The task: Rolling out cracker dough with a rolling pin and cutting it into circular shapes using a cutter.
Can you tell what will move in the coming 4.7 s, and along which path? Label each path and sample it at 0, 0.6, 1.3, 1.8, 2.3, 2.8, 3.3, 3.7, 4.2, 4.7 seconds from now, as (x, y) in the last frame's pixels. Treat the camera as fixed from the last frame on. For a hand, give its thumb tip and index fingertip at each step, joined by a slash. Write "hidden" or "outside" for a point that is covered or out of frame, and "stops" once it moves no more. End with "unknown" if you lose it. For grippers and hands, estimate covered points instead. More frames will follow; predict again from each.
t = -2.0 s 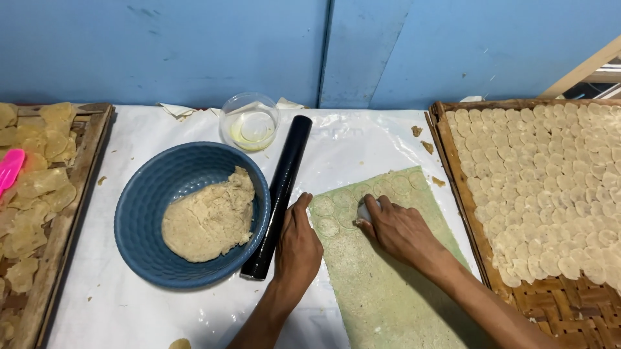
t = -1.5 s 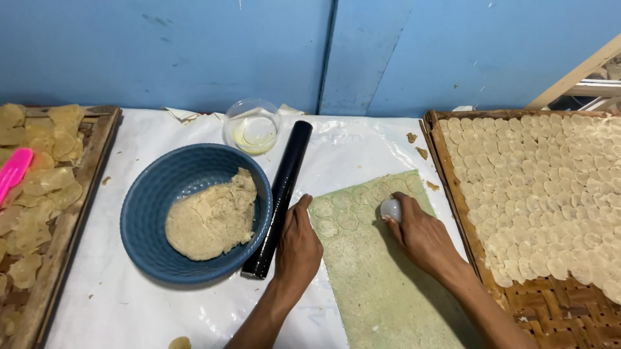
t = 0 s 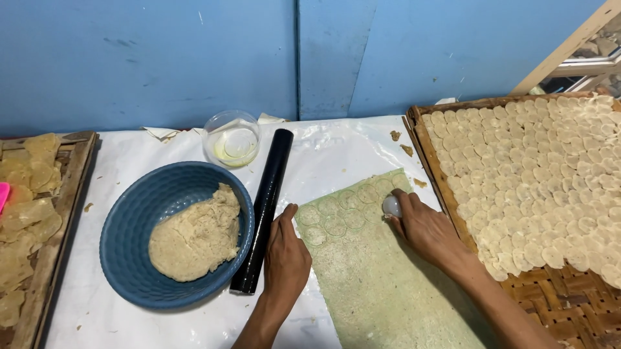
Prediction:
small translucent gray round cutter: (391, 206) (388, 205) (407, 200) (408, 199) (319, 257) (316, 255) (337, 246) (339, 249) (337, 247) (365, 236)
right hand: (389, 214)/(395, 196) (382, 211)/(395, 204) (399, 202)/(416, 196) (403, 205)/(416, 200) (316, 269)/(322, 244) (316, 265)/(322, 243) (332, 256)/(342, 235) (335, 256)/(343, 234) (329, 253)/(343, 237) (359, 244)/(369, 225)

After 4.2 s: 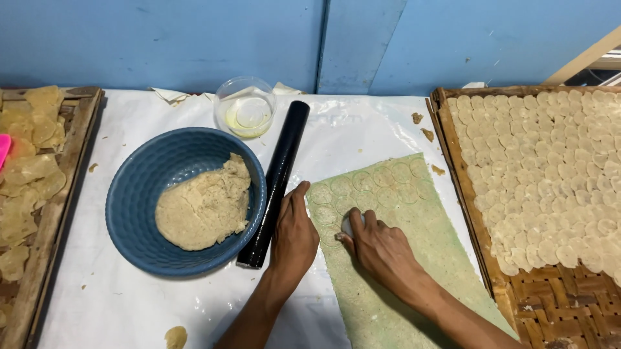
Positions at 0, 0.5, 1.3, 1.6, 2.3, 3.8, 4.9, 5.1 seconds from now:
small translucent gray round cutter: (347, 226) (378, 217) (370, 219) (369, 218) (394, 218) (420, 216) (445, 200) (439, 212)
right hand: (339, 231)/(354, 217) (372, 225)/(383, 207) (370, 227)/(377, 213) (364, 227)/(375, 213) (389, 226)/(399, 204) (419, 231)/(425, 208) (438, 209)/(445, 198) (437, 222)/(443, 206)

